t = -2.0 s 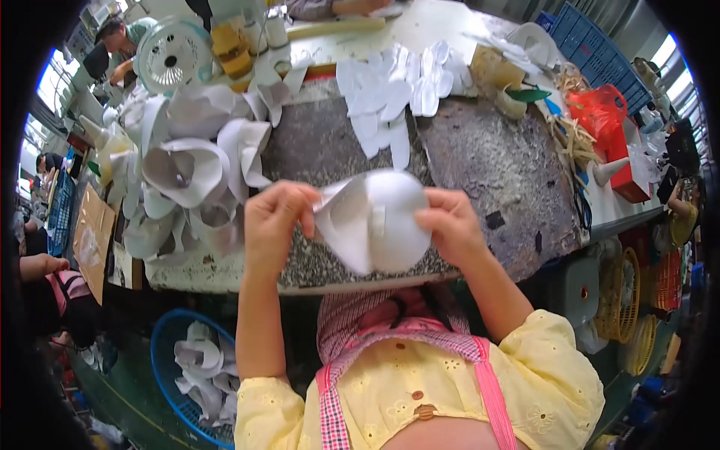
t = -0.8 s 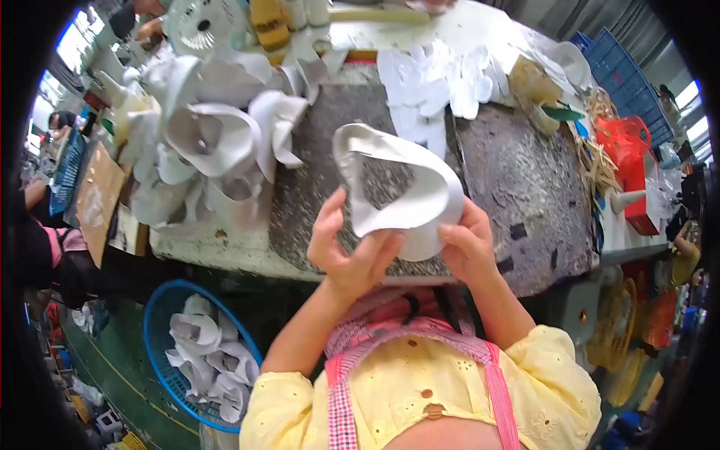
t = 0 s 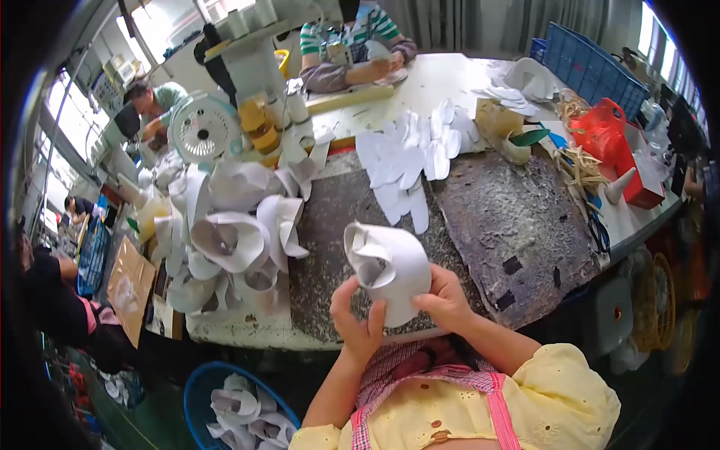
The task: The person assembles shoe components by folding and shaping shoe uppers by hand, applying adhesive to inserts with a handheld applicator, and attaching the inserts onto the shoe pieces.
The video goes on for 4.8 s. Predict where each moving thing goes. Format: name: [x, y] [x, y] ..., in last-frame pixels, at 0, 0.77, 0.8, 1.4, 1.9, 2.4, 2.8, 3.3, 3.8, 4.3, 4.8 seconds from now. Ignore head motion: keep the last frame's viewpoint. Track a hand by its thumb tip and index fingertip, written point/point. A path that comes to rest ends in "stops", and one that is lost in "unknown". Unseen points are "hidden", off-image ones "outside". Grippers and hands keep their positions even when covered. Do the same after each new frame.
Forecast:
white shoe upper: [389, 270] [407, 272] [409, 274] [405, 271] [394, 274] [354, 254] [357, 261] [368, 255] [369, 250] [385, 268] [385, 268]
stack of white crescent inserts: [502, 97] [502, 97] [502, 97] [502, 97] [502, 97] [502, 97] [502, 97] [488, 99] [482, 100] [482, 100] [488, 122]
left hand: [384, 301]/[354, 283] [409, 301]/[389, 269] [418, 308]/[393, 269] [396, 315]/[407, 295] [388, 326]/[383, 308] [367, 273]/[351, 271] [376, 283]/[358, 269] [358, 256]/[349, 248] [366, 240]/[357, 236] [464, 126]/[460, 120] [488, 97]/[447, 61]
right hand: [413, 301]/[401, 274] [426, 297]/[418, 277] [428, 296]/[421, 275] [433, 309]/[427, 279] [423, 297]/[424, 288] [406, 259]/[398, 244] [488, 146]/[488, 134] [493, 93]/[494, 87] [487, 95]/[489, 89] [490, 90]/[492, 88] [489, 81]/[491, 79]

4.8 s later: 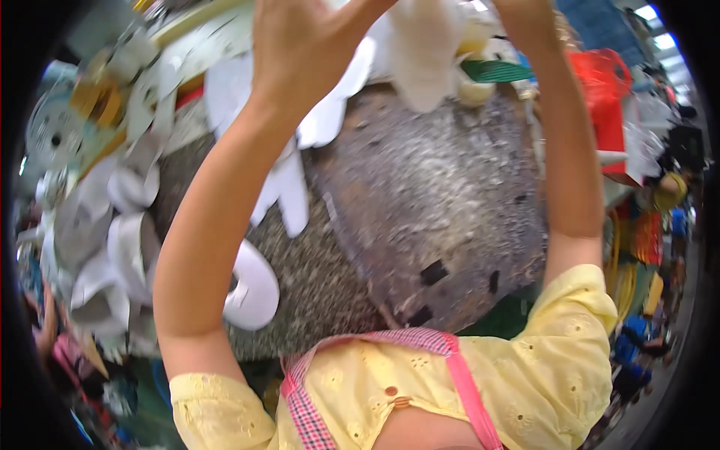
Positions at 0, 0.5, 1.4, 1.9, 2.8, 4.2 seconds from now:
stack of white crescent inserts: [422, 51] [273, 285] [462, 7] outside stops
glue-stained gray board: [433, 202] [433, 202] [433, 202] [456, 218] [579, 332] hidden
left hand: [433, 7]/outside [198, 152]/[154, 108] outside [337, 119]/[349, 101] [281, 174]/[280, 150] [219, 292]/[213, 278]
right hand: outside [239, 141]/[239, 120] [513, 310]/[501, 311] [480, 316]/[485, 297] [550, 344]/[555, 339] [445, 338]/[433, 331]

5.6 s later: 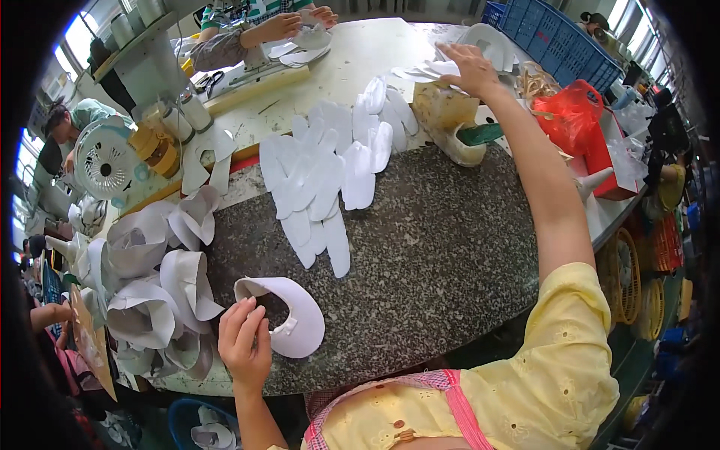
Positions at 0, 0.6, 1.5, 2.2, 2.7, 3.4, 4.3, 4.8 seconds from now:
stack of white crescent inserts: [430, 71] [447, 54] [440, 240] [448, 241] [439, 249] stops
single white crescent insert: hidden hidden hidden [452, 240] [447, 319] [300, 343] [302, 335] [305, 335]
left hand: [263, 322]/[261, 312] [281, 338]/[279, 327] [424, 283]/[427, 268] [427, 248]/[425, 242] [425, 313]/[419, 290] [283, 353]/[280, 352] [291, 347]/[289, 351] [293, 347]/[288, 350]
right hand: [445, 77]/[440, 44] [464, 66]/[454, 54] [431, 249]/[428, 237] [480, 240]/[477, 231] [492, 304]/[487, 290] [315, 315]/[300, 297] [314, 308]/[300, 289] [317, 308]/[300, 291]

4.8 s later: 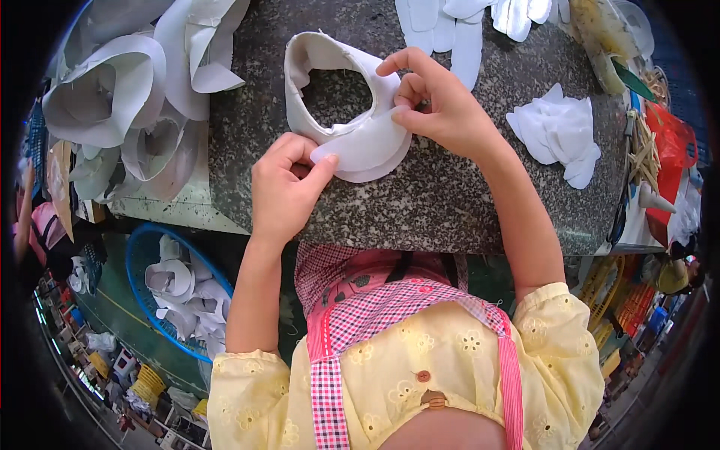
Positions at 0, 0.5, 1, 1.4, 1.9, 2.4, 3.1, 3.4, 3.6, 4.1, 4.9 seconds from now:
white shoe upper: [343, 99] [343, 99] [343, 99] [343, 99] [343, 99] [343, 99] [343, 99] [344, 99] [345, 100] [349, 101] [373, 154]
single white crescent insert: [362, 144] [358, 140] [360, 141] [367, 171] [364, 150] [365, 145] [362, 143] [361, 143] [359, 143] [372, 137] hidden
left hand: [333, 157]/[321, 162] [327, 154]/[309, 160] [331, 162]/[317, 160] [330, 190]/[325, 181] [328, 165]/[320, 169] [334, 163]/[317, 170] [334, 159]/[314, 171] [323, 157]/[294, 166] [330, 167]/[311, 162] [380, 195]/[374, 150] [344, 256]/[353, 219]
right hand: [399, 111]/[385, 76] [400, 112]/[381, 72] [395, 125]/[392, 103] [413, 177]/[410, 160] [395, 124]/[400, 123] [392, 122]/[415, 121] [392, 120]/[409, 115] [386, 117]/[404, 110] [385, 115]/[404, 111] [411, 102]/[425, 87] [373, 212]/[354, 184]

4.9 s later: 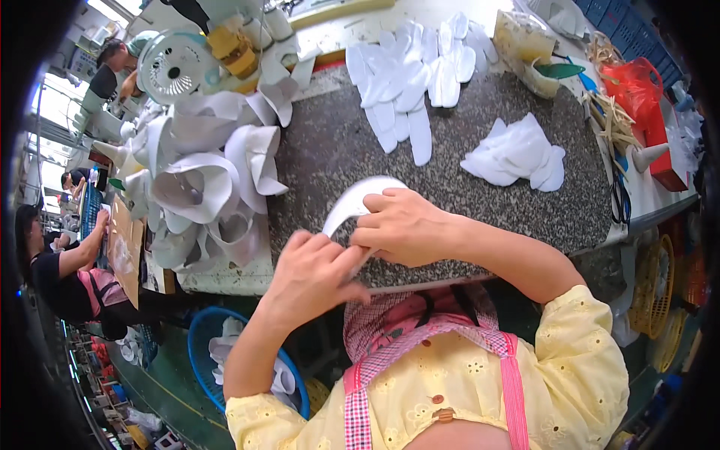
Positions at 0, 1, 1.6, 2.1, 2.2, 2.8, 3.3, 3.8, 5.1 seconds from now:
white shoe upper: [360, 208] [345, 196] stops
tan narrow strip: hidden hidden [477, 245] [436, 245] [430, 245] [461, 261] [484, 197] [479, 188] [464, 153]
green glue brush: [558, 70] [558, 70] [558, 70] [558, 70] [558, 70] [558, 70] [553, 66] [570, 65] [534, 114]
left hand: [359, 278]/[358, 250] [353, 241]/[353, 230] [445, 255]/[441, 231] [408, 261]/[413, 251] [394, 256]/[401, 247] [436, 270]/[436, 258] [473, 211]/[474, 200] [473, 202]/[473, 192] [461, 168]/[460, 155]
right hand: [375, 249]/[357, 231] [617, 169]/[617, 162] [501, 239]/[501, 235] [446, 250]/[440, 236] [440, 243]/[438, 237] [472, 263]/[472, 247] [553, 58]/[560, 66] [563, 68]/[565, 63] [537, 105]/[536, 106]

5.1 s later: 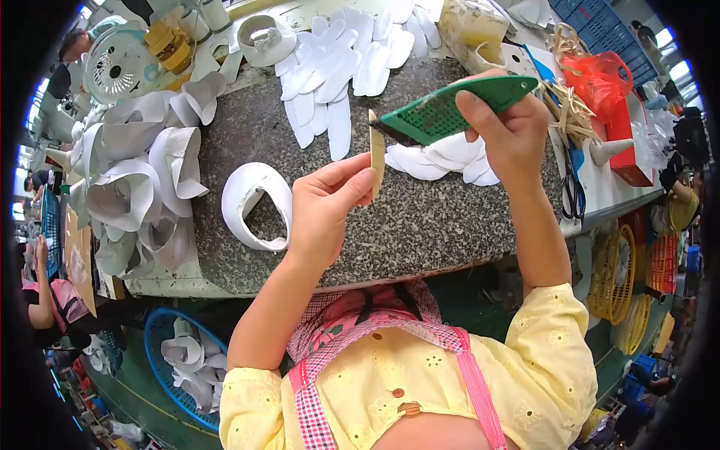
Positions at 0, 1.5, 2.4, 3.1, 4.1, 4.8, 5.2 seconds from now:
tan narrow strip: [376, 154] [358, 165] [351, 155] [370, 167] [371, 165] [371, 161] [359, 113]
green glue brush: [452, 110] [473, 155] [476, 164] [467, 167] [385, 122] [435, 150] [514, 48]
left hand: [369, 172]/[372, 156] [333, 158]/[339, 142] [331, 163]/[325, 160] [352, 174]/[349, 172] [352, 141]/[352, 140] [356, 135]/[356, 134] [315, 109]/[316, 96]
right hand: [460, 98]/[459, 99] [484, 146]/[482, 142] [492, 155]/[493, 147] [466, 169]/[468, 159] [380, 119]/[392, 120] [444, 136]/[446, 128] [517, 38]/[522, 36]

